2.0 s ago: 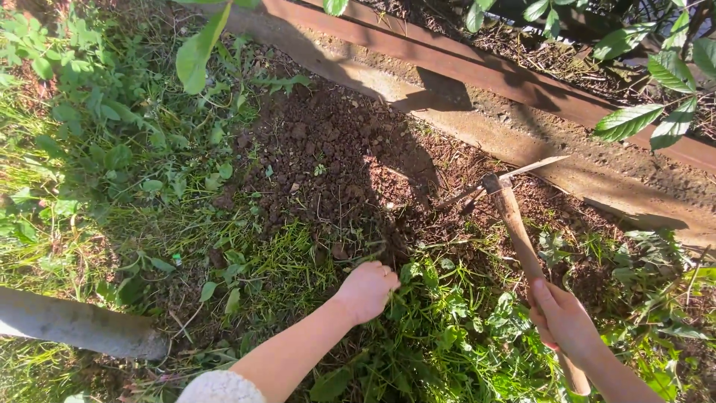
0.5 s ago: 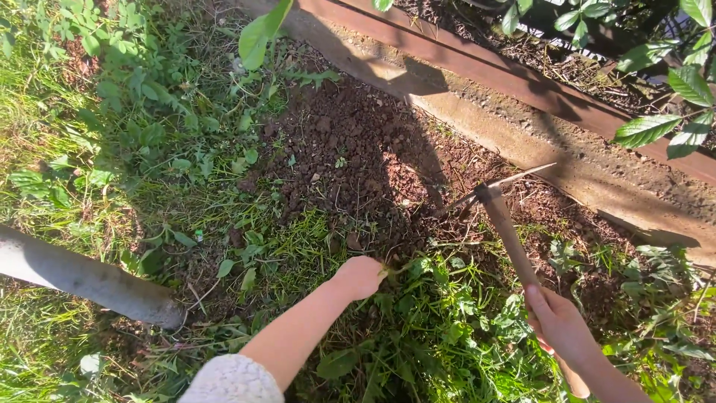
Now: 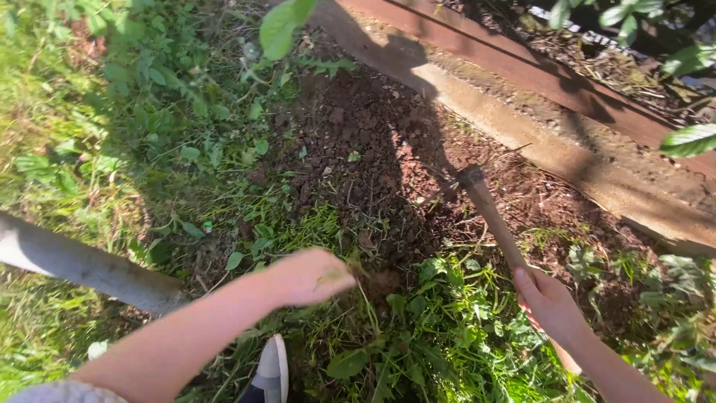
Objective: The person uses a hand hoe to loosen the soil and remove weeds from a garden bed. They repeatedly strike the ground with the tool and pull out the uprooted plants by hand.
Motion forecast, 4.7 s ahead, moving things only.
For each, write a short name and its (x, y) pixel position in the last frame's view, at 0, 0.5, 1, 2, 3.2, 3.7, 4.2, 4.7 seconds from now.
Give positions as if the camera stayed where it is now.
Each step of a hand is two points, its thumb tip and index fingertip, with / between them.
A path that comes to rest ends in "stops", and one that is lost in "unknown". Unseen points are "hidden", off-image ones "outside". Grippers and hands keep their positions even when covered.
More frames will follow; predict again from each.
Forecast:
wooden-handled hand hoe: (502, 235) (418, 216) (464, 174) (413, 133) (529, 313) (493, 327) (494, 307) (479, 311)
left hand: (347, 278)/(344, 285) (207, 203)/(208, 207) (252, 161)/(264, 159) (291, 181)/(301, 179) (297, 199)/(303, 195) (314, 201)/(326, 200) (321, 199)/(329, 202) (341, 199)/(353, 199)
right hand: (515, 275)/(516, 299) (424, 238)/(428, 246) (452, 219)/(450, 236) (415, 167)/(426, 173) (539, 338)/(532, 377) (507, 364)/(511, 371) (499, 327)/(500, 367) (485, 332)/(489, 369)

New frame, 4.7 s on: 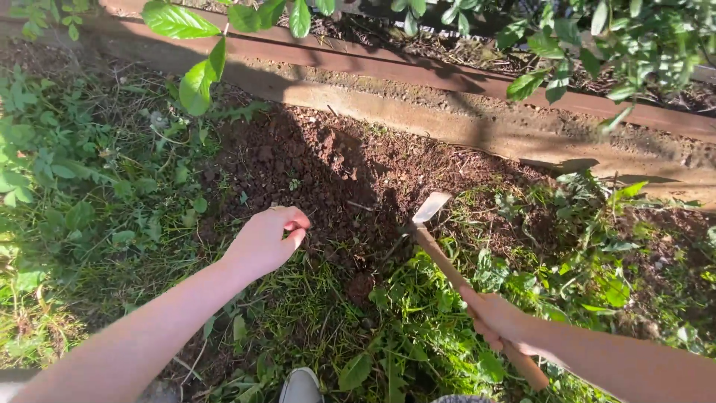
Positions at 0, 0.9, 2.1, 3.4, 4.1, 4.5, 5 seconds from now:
wooden-handled hand hoe: (453, 275) (558, 226) (575, 221) (514, 201) (501, 199) (501, 202) (514, 204)
left hand: (301, 231)/(311, 227) (429, 211)/(411, 224) (470, 239)/(466, 213) (403, 228)/(394, 224) (416, 231)/(404, 234) (410, 239)/(406, 235) (406, 240)/(405, 238)
right hand: (465, 290)/(481, 318) (573, 261)/(565, 289) (585, 250)/(574, 275) (519, 228)/(519, 250) (507, 231)/(509, 246) (507, 233)/(512, 250) (520, 237)/(529, 255)

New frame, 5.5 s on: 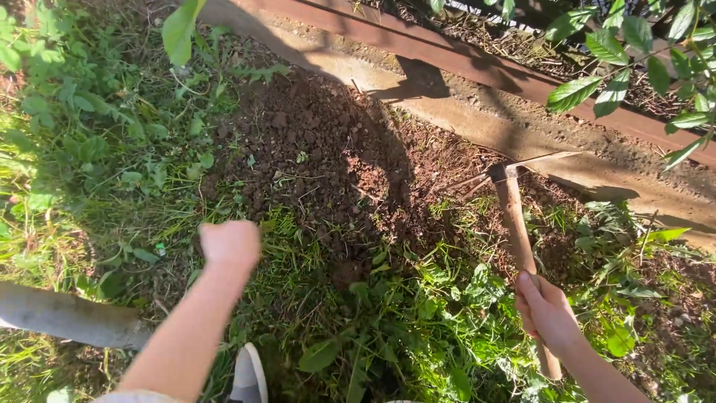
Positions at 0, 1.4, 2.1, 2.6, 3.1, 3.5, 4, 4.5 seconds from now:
wooden-handled hand hoe: (519, 238) (503, 247) (518, 255) (512, 254) (482, 222) (455, 278) (446, 278) (447, 279)
left hand: (255, 248)/(245, 260) (386, 283)/(384, 284) (403, 256)/(406, 261) (400, 261)/(400, 270) (225, 264)/(218, 264) (281, 219)/(290, 214) (272, 231)/(287, 227) (307, 216)/(323, 216)
right hand: (520, 277)/(518, 296) (506, 285)/(508, 305) (519, 295)/(523, 317) (514, 294)/(519, 315) (485, 261)/(471, 286) (479, 305)/(480, 345) (474, 311)/(475, 348) (472, 306)/(475, 343)

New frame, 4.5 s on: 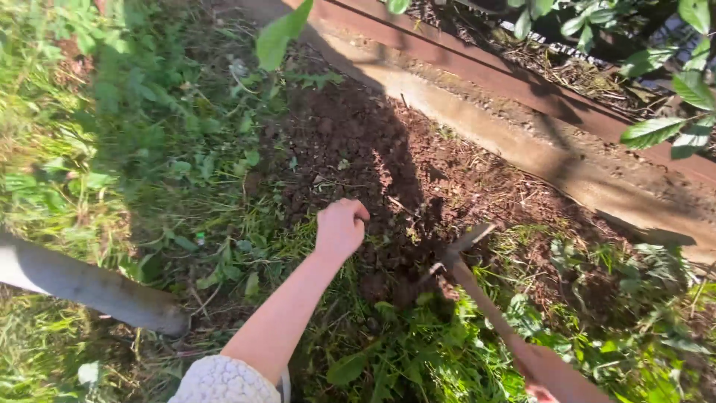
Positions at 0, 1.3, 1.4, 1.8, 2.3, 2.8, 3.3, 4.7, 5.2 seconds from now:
wooden-handled hand hoe: (482, 302) (572, 302) (588, 294) (560, 281) (555, 278) (569, 287) (555, 282) (559, 280) (438, 246)
left hand: (351, 222)/(366, 224) (432, 261)/(419, 268) (420, 262)/(418, 268) (411, 263)/(412, 268) (472, 346)/(461, 346) (431, 261)/(429, 253) (418, 262)/(424, 263) (347, 284)/(346, 284) (234, 238)/(241, 239)
right hand: (507, 334)/(506, 372) (595, 349)/(599, 391) (604, 338)/(601, 377) (575, 323)/(575, 361) (571, 323)/(567, 354) (580, 333)/(577, 368) (568, 328)/(563, 359) (564, 326)/(565, 351) (449, 266)/(447, 292)

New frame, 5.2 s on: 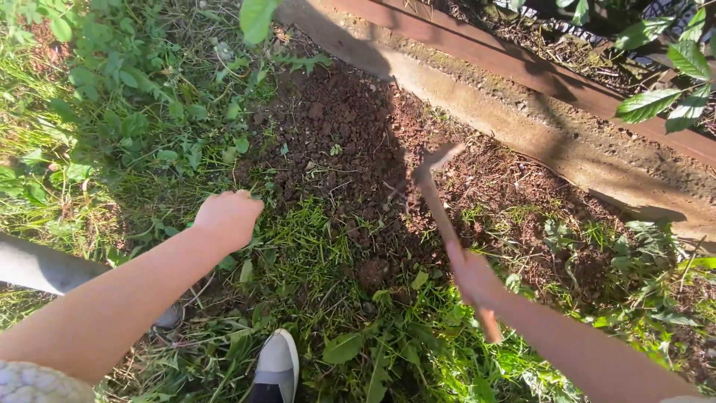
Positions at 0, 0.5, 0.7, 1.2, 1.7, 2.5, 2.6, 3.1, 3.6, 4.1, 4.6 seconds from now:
wooden-handled hand hoe: (444, 224) (480, 181) (431, 261) (433, 231) (421, 193) (413, 221) (456, 193) (484, 222) (473, 234) (471, 235) (476, 231)
left hand: (244, 220)/(250, 221) (301, 204)/(304, 207) (345, 190)/(350, 192) (352, 236)/(360, 230) (304, 265)/(313, 260) (343, 176)/(346, 183) (341, 178)/(344, 185) (353, 172)/(359, 176) (357, 173)/(364, 176) stops
right hand: (456, 242)/(453, 268) (472, 222)/(464, 243) (431, 283)/(429, 312) (422, 258)/(408, 280) (409, 215)/(406, 233) (411, 238)/(396, 259) (443, 212)/(422, 230) (466, 245)/(438, 265) (460, 254)/(434, 269) stops

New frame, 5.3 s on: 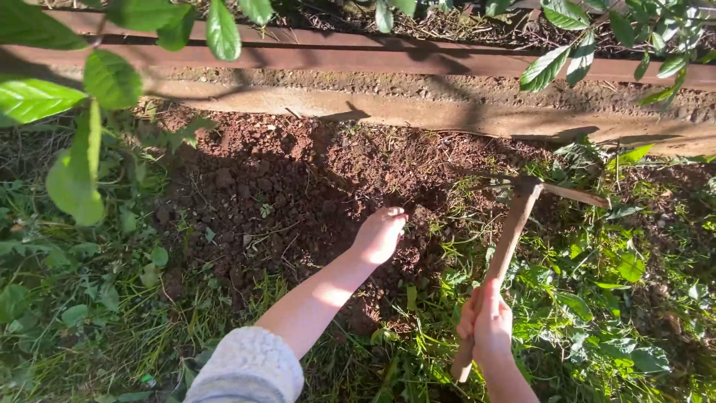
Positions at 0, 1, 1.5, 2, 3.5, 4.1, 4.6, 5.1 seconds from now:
wooden-handled hand hoe: (503, 252) (551, 273) (471, 305) (495, 280) (559, 257) (510, 283) (499, 296) (575, 285)
left hand: (397, 231)/(400, 222) (412, 215)/(414, 217) (285, 277)/(277, 282) (398, 220)/(394, 230) (367, 250)/(359, 249) (407, 225)/(401, 237) (399, 221)/(403, 232) (453, 252)/(444, 242)
right hand: (489, 282)/(469, 302) (537, 308)/(516, 325) (475, 331)/(461, 365) (495, 305)/(488, 336) (560, 285)/(537, 314) (514, 315)/(498, 339) (509, 337)/(501, 356) (573, 301)/(545, 321)

